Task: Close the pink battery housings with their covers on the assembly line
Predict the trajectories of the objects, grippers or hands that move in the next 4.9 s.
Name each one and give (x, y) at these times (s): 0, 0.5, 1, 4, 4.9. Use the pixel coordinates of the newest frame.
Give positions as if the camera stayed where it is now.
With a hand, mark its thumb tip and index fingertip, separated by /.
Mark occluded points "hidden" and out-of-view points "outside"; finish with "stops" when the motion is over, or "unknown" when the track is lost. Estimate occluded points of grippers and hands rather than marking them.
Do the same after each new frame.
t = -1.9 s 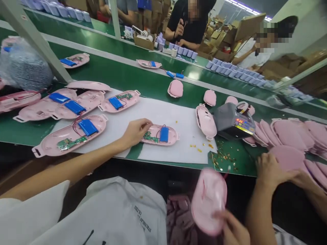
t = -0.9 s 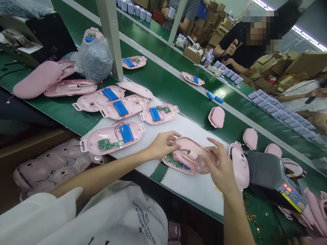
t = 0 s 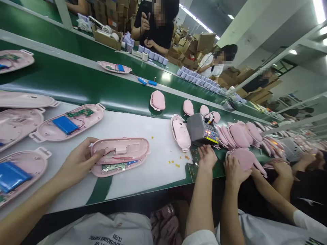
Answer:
pink oval cover: (121, 150) (116, 151) (123, 147) (131, 101) (131, 101)
pink housing with blue battery: (118, 167) (123, 167) (128, 164) (132, 106) (132, 106)
pink oval cover: hidden hidden hidden (160, 194) (112, 163)
left hand: (111, 149)/(105, 147) (103, 152)/(110, 147) (102, 155)/(110, 148) (80, 189)/(89, 178) (82, 164)/(96, 159)
right hand: (238, 153)/(231, 158) (105, 144)/(107, 149) (107, 146)/(119, 143) (156, 182)/(156, 170) (130, 154)/(123, 147)

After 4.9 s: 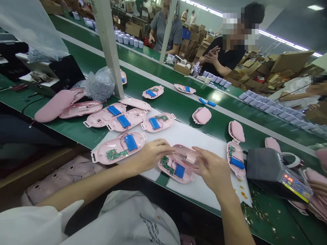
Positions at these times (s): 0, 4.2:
pink oval cover: (186, 158) (174, 150)
left hand: (172, 150)/(176, 150) (169, 146)/(167, 143)

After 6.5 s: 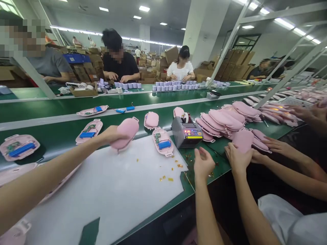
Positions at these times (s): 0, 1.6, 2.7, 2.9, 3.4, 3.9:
pink oval cover: (126, 132) (134, 120) stops
pink housing with blue battery: (126, 138) (135, 123) stops

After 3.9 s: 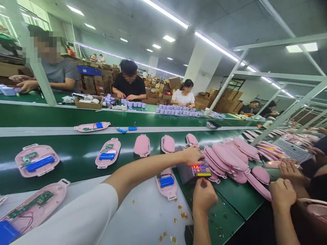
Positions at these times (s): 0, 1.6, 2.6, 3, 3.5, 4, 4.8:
pink housing with blue battery: (108, 153) (108, 153) (117, 146) (119, 210) (123, 224) stops
pink oval cover: hidden (240, 230) (240, 230) (240, 230) (222, 219) (152, 170) (131, 164)
left hand: (205, 164)/(203, 161) (152, 130)/(149, 132) (115, 129)/(109, 131) (116, 183)/(111, 185) (209, 219)/(218, 218) (149, 174)/(159, 174) (166, 181)/(172, 185)

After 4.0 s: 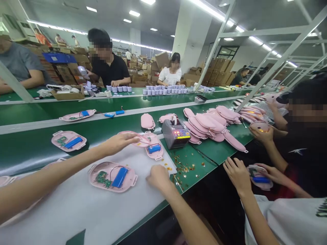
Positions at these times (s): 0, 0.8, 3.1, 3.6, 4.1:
pink oval cover: (134, 138) (119, 140) stops
left hand: (133, 142)/(142, 142) (148, 145)/(154, 148) (183, 132)/(188, 130) (182, 134)/(188, 132) (182, 134)/(188, 131)
right hand: (183, 161)/(182, 167) (184, 146)/(185, 148) (213, 149)/(214, 151) (216, 157)/(210, 158) (230, 150)/(216, 144)

